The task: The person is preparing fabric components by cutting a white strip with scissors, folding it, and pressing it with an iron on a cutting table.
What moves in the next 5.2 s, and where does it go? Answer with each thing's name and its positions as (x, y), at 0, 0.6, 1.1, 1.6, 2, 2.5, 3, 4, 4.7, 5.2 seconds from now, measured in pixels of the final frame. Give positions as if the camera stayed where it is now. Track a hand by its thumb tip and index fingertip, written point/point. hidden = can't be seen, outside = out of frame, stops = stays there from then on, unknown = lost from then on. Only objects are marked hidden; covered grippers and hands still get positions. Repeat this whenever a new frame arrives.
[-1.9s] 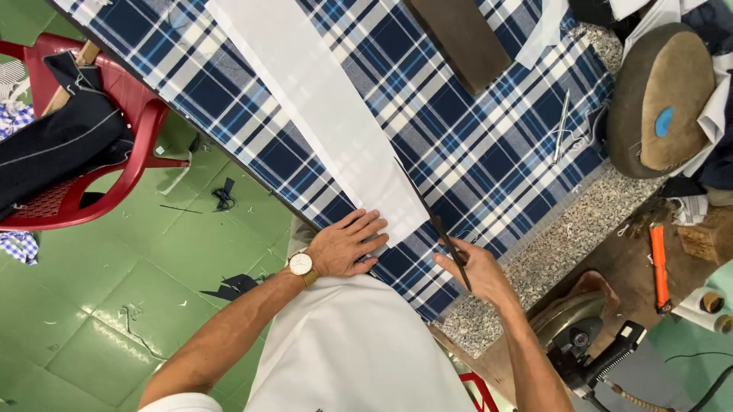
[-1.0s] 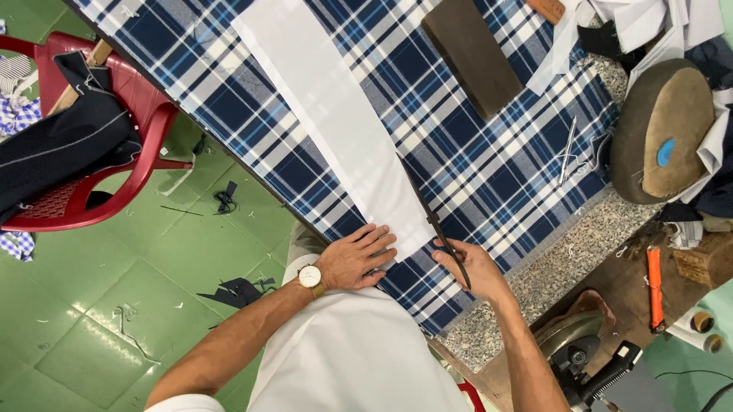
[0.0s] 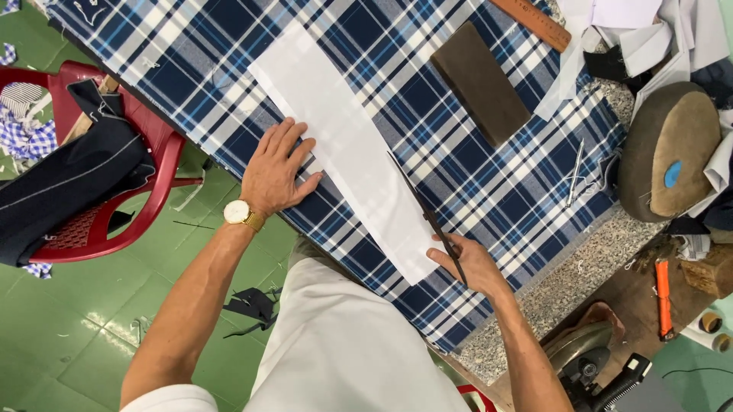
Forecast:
wide white fabric strip: (346, 149) (345, 151) (347, 147) (348, 151) (352, 155) (350, 154) (352, 155) (355, 160) (362, 158) (355, 154)
large dark tailor's scissors: (429, 215) (421, 201) (412, 187) (405, 177) (399, 170) (386, 155) (375, 138) (345, 100) (474, 203) (491, 271)
left hand: (326, 174)/(315, 141) (322, 171)/(314, 141) (322, 170)/(314, 140) (321, 169)/(315, 140) (320, 170)/(314, 140) (319, 168)/(314, 140) (318, 165)/(313, 137) (315, 164)/(309, 136) (348, 102)/(347, 81) (347, 85)/(343, 80)
right hand: (428, 252)/(436, 245) (421, 238)/(430, 231) (406, 225)/(417, 217) (399, 213)/(410, 206) (399, 208)/(410, 203) (387, 191)/(396, 190) (376, 173)/(386, 174) (342, 133)/(356, 143) (448, 236)/(460, 228) (463, 285)/(476, 285)

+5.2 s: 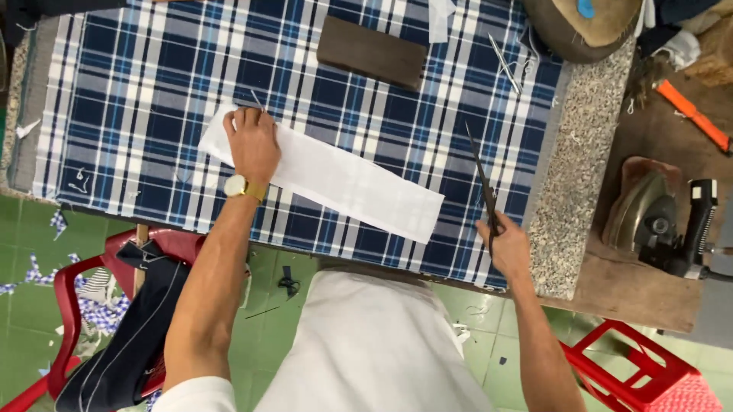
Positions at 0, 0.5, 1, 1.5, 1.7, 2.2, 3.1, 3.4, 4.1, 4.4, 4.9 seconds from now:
wide white fabric strip: (324, 174) (339, 184) (339, 184) (340, 183) (325, 177) (292, 130) (330, 130) stops
large dark tailor's scissors: (488, 195) (489, 133) (484, 122) stops
thin white fabric trimming: (257, 101) (308, 268) hidden hidden hidden hidden hidden hidden hidden hidden hidden
left hand: (274, 126)/(268, 124) (281, 313)/(281, 317) (258, 273)/(257, 275) (248, 129)/(238, 122) (226, 114)/(221, 112) (158, 106)/(157, 109) (359, 143)/(352, 135) (264, 127)/(259, 126) (281, 132)/(275, 138) (280, 129)/(272, 138) (275, 143)/(271, 152)
right hand: (472, 222)/(487, 216) (484, 167)/(496, 162) (487, 166)/(498, 142) (423, 213)/(441, 207) (424, 204)/(430, 205) (404, 139)/(418, 135) (416, 185)/(419, 177) (421, 186)/(423, 180) (378, 159)/(384, 162) (383, 149)/(389, 149) (388, 153)/(391, 142)

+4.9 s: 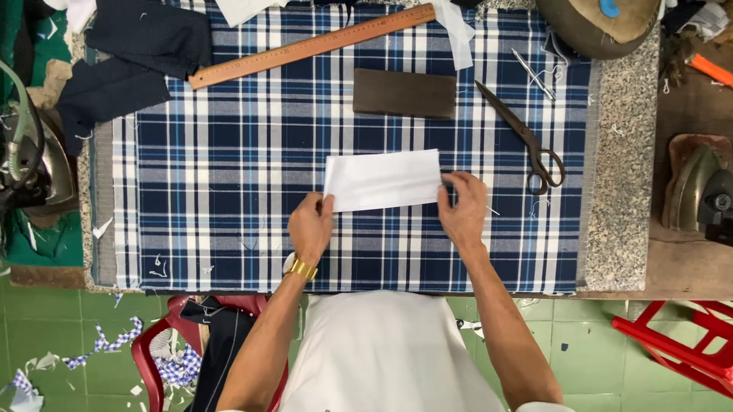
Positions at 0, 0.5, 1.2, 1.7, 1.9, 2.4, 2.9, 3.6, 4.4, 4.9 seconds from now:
wide white fabric strip: (383, 180) (356, 183) (356, 183) (386, 183) (386, 184) (361, 181) (119, 140) (140, 146) stops
white fabric strip with pointed end: hidden hidden hidden hidden hidden outside outside outside outside (374, 195)
left hand: (331, 198)/(327, 205) (303, 197)/(297, 204) (303, 198)/(301, 206) (413, 205)/(397, 206) (361, 188)/(340, 193) (346, 182)/(342, 184) (92, 153)/(96, 161) (144, 9)/outside outside (371, 245)/(379, 237)
right hand: (442, 187)/(444, 176) (384, 206)/(394, 178) (416, 214)/(416, 196) (512, 225)/(511, 223) (594, 259)/(608, 255) (475, 201)/(479, 193) (460, 196)/(465, 186) (468, 190)/(477, 192) (465, 196)/(469, 185) (408, 190)/(406, 173)

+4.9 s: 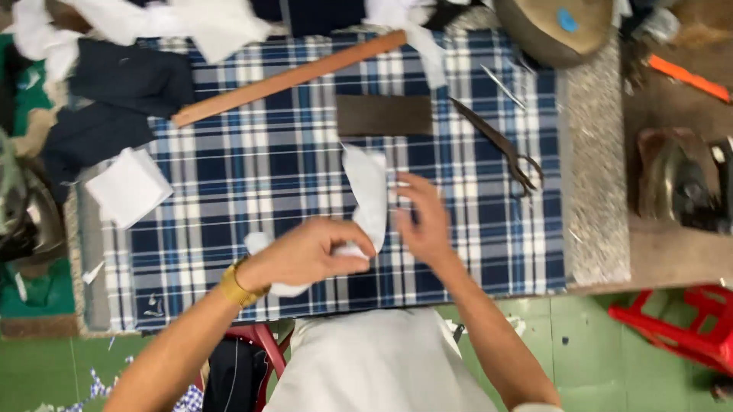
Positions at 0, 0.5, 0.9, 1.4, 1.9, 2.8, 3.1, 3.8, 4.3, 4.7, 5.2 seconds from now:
white fabric strip with pointed end: (366, 217) (389, 275) (403, 282) (351, 265) (344, 226) (320, 234) (321, 236) (347, 186) (361, 225) stops
left hand: (369, 267)/(375, 258) (365, 304)/(371, 294) (399, 310)/(407, 302) (277, 266)/(278, 266) (269, 226)/(259, 214) (229, 232)/(232, 228) (227, 233)/(227, 227) (249, 226)/(251, 222) (266, 263)/(270, 256) (303, 232)/(276, 209) (308, 239)/(285, 205)
right hand: (399, 208)/(395, 192) (565, 255)/(569, 249) (407, 288)/(391, 273) (454, 260)/(446, 246) (434, 219)/(440, 218) (401, 216)/(396, 203) (408, 226)/(406, 219) (469, 203)/(456, 196) (475, 254)/(466, 241) (379, 232)/(391, 205) (428, 225)/(451, 196)

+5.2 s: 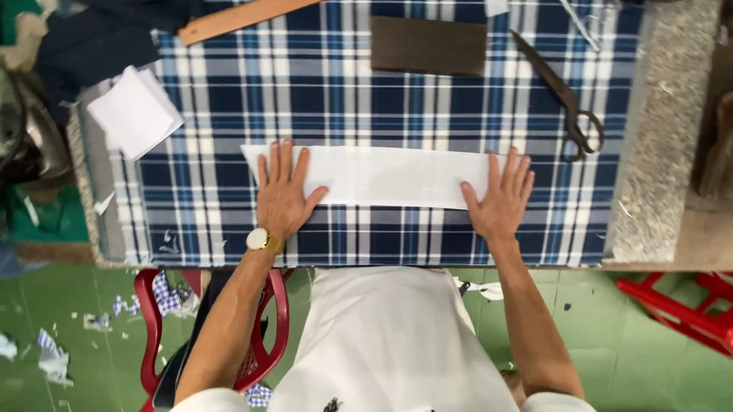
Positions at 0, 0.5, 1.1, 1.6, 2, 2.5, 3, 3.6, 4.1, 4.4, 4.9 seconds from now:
white fabric strip with pointed end: (384, 176) (387, 177) (385, 175) (392, 176) (391, 177) (391, 177) (391, 177) (368, 178) (356, 173) (370, 182) (366, 184)
steam iron with black handle and hose: (722, 160) (722, 160) (722, 160) (722, 160) (722, 160) outside (642, 194) (459, 216) (387, 192) (473, 211) (482, 206)
left hand: (329, 188)/(306, 148) (348, 199)/(338, 160) (342, 189)/(332, 150) (341, 191)/(331, 151) (351, 210)/(326, 180) (351, 283)/(325, 273) (325, 284)/(293, 279) (327, 221)/(304, 193) (304, 222)/(287, 193) stops
right hand: (461, 183)/(492, 153) (454, 182)/(483, 149) (392, 186)/(412, 151) (503, 195)/(523, 169) outside outside unknown

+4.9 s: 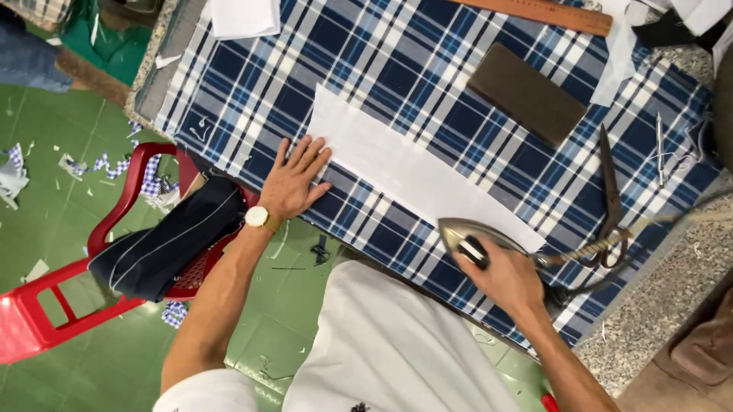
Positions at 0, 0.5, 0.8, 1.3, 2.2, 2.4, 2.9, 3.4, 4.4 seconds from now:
white fabric strip with pointed end: (418, 177) (373, 151) (373, 151) (443, 183) (401, 164) (415, 198) (419, 199) (413, 182) (440, 203)
steam iron with black handle and hose: (493, 257) (369, 160) (322, 122) (356, 157) (404, 206) (353, 161) (349, 147) (435, 164) (357, 178)
left hand: (334, 184)/(333, 148) (313, 167)/(301, 131) (294, 196)/(289, 177) (477, 278)/(462, 283) (505, 328)/(493, 274) (498, 323)/(497, 269) (500, 315)/(508, 264) (494, 314)/(504, 262) (505, 314)/(507, 267)
right hand: (455, 258)/(473, 246) (318, 168)/(335, 153) (268, 121)/(287, 113) (306, 159)/(327, 154) (351, 213)/(376, 200) (297, 168)/(328, 158) (296, 133)/(317, 139) (397, 147)/(420, 152) (304, 188)/(331, 181)

